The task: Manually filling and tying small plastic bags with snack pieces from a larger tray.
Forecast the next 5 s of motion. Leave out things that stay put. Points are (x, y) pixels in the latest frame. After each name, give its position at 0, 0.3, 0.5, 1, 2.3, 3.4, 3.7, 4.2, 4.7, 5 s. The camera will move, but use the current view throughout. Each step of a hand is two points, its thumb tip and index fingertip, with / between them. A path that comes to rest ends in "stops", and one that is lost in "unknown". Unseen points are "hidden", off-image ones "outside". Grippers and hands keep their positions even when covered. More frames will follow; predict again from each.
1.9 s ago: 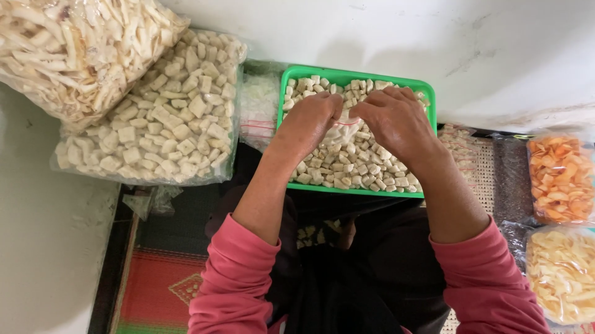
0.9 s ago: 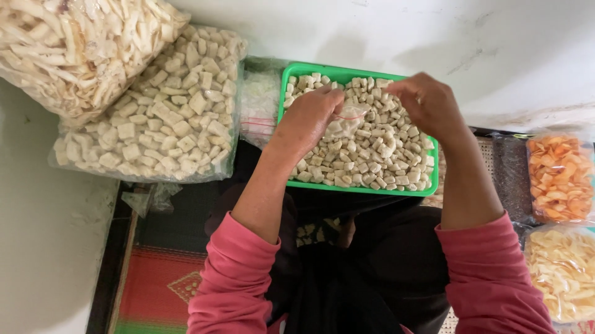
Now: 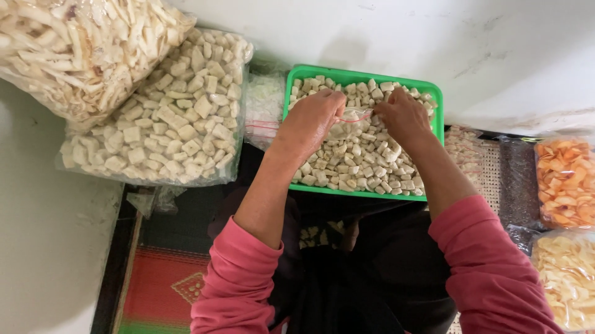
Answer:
small clear zip bag with red strip: (350, 124) (351, 125) (350, 125) (349, 125) (353, 128) (354, 141) (355, 141) (356, 141) (355, 137) (362, 139)
left hand: (337, 119)/(333, 118) (337, 120)/(333, 117) (339, 120)/(332, 118) (336, 120)/(332, 118) (340, 123)/(343, 122) (347, 131)/(348, 130) (348, 128)/(353, 129) (352, 129)/(358, 129) (351, 121)/(356, 120) (356, 126)/(360, 116)
right hand: (383, 119)/(378, 114) (384, 120)/(384, 117) (397, 108)/(395, 107) (416, 113)/(411, 112) (372, 116)/(363, 112) (361, 128)/(364, 128) (360, 127)/(361, 124) (360, 131)/(361, 127) (369, 127)/(372, 121) (370, 125)/(375, 118)

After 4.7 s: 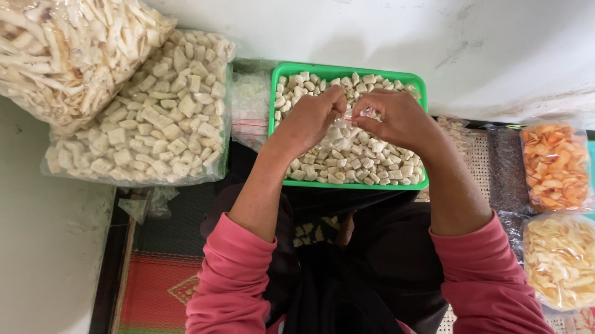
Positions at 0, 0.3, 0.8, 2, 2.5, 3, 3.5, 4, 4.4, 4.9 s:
small clear zip bag with red strip: (341, 132) (349, 133) (346, 134) (510, 180) (479, 220) (451, 213) (443, 212) (436, 215) (430, 215) hidden
left hand: (336, 115)/(341, 114) (342, 120)/(345, 110) (342, 115)/(345, 111) (372, 126)/(378, 111) (376, 125)/(382, 111) (378, 123)/(386, 110) (377, 127)/(382, 115) (339, 75)/(349, 58) (323, 70)/(329, 50) (370, 74)/(388, 62)
right hand: (354, 121)/(358, 115) (356, 119)/(360, 112) (357, 120)/(359, 113) (527, 172)/(526, 173) (489, 221)/(489, 217) (468, 213)/(465, 211) (465, 204)/(460, 204) (451, 209)/(450, 204) (479, 148)/(476, 145) (268, 100)/(270, 88)

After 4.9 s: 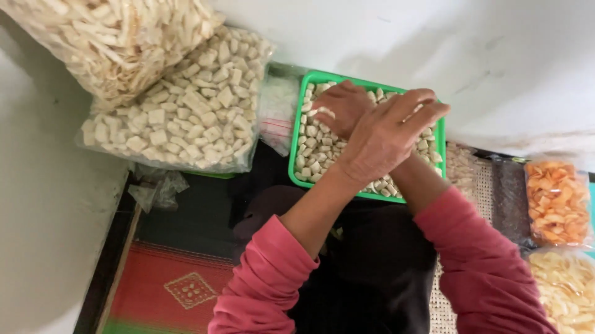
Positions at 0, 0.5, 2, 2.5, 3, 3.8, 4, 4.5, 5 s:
small clear zip bag with red strip: hidden hidden (302, 87) (377, 106) (382, 130) (387, 143) (383, 146) (385, 154) (387, 150)
left hand: (423, 110)/(444, 102) (414, 101)/(430, 99) (405, 105)/(421, 102) (378, 113)/(367, 84) (381, 131)/(370, 124) (393, 137)/(390, 134) (392, 141)/(377, 133) (400, 154)/(384, 143) (391, 144)/(383, 140)
right hand: (313, 117)/(315, 106) (273, 134)/(280, 116) (323, 78)/(322, 75) (400, 94)/(405, 85) (404, 114)/(410, 100) (406, 131)/(406, 125) (411, 132)/(412, 116) (403, 142)/(400, 137) (408, 140)/(405, 134)

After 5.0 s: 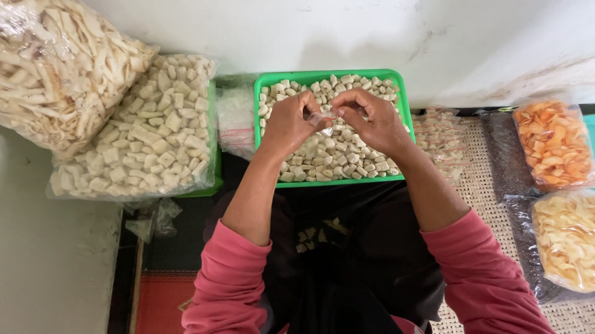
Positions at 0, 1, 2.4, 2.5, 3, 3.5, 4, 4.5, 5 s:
small clear zip bag with red strip: (325, 125) (321, 125) (325, 131) (324, 130) (331, 113) (329, 116) (329, 142) (332, 146) (336, 141)
left hand: (329, 119)/(322, 117) (335, 135)/(316, 124) (320, 130)/(322, 127) (320, 132)/(321, 126) (323, 131)/(320, 122) (320, 139)/(322, 138) (327, 134)/(329, 122) (320, 140)/(323, 141) (329, 142)/(323, 144)
right hand: (339, 111)/(334, 106) (334, 131)/(326, 125) (334, 142)/(327, 128) (334, 145)/(333, 135) (347, 120)/(348, 116) (346, 125)/(341, 117) (342, 127)/(337, 126) (343, 135)/(342, 132) (341, 154)/(347, 147)

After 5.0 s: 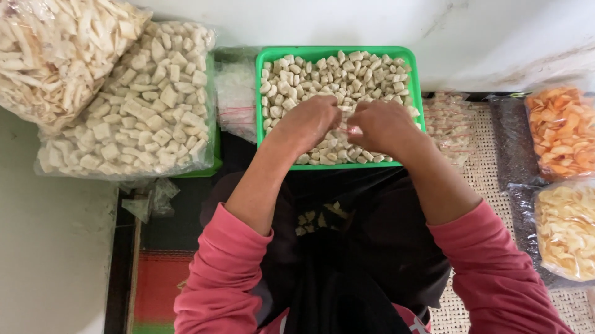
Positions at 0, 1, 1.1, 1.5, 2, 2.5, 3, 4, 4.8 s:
small clear zip bag with red strip: (343, 124) (335, 79) (337, 78) (342, 79) (348, 78) (342, 76) (338, 78) (329, 77) (328, 71)
left hand: (336, 125)/(329, 127) (312, 80)/(314, 83) (317, 79)/(315, 74) (317, 81)/(321, 82) (324, 86)/(328, 90) (327, 87)/(331, 89) (318, 83)/(322, 84) (318, 75)/(315, 81) (321, 78)/(319, 81)
right hand: (348, 138)/(354, 131) (364, 124)/(353, 115) (360, 120)/(354, 117) (368, 104)/(365, 94) (361, 65)/(356, 55) (361, 75)/(347, 73) (370, 78)/(338, 71) (367, 75)/(365, 58) (338, 57)/(334, 52)

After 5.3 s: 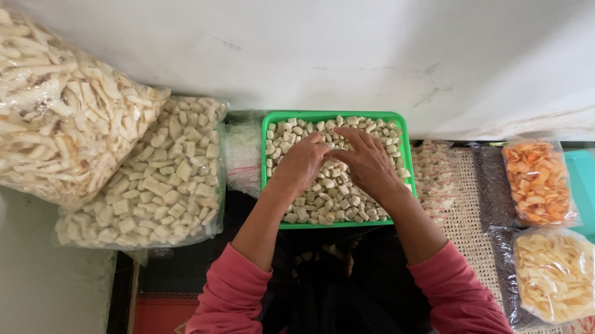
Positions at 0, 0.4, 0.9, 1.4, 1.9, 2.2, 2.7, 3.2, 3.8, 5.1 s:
left hand: (324, 154)/(322, 157) (322, 148)/(320, 152) (322, 149)/(319, 150) (328, 155)/(330, 151) (330, 152)/(332, 149) (331, 153)/(333, 151) (326, 148)/(327, 148) (322, 144)/(320, 144) (326, 149)/(325, 149) (334, 158)/(335, 157)
right hand: (351, 151)/(332, 153) (384, 144)/(374, 139) (360, 166)/(353, 155) (350, 148)/(352, 136) (350, 148)/(345, 147) (359, 154)/(342, 151) (383, 143)/(360, 134) (356, 186)/(355, 176) (366, 147)/(362, 139) (349, 161)/(346, 160)

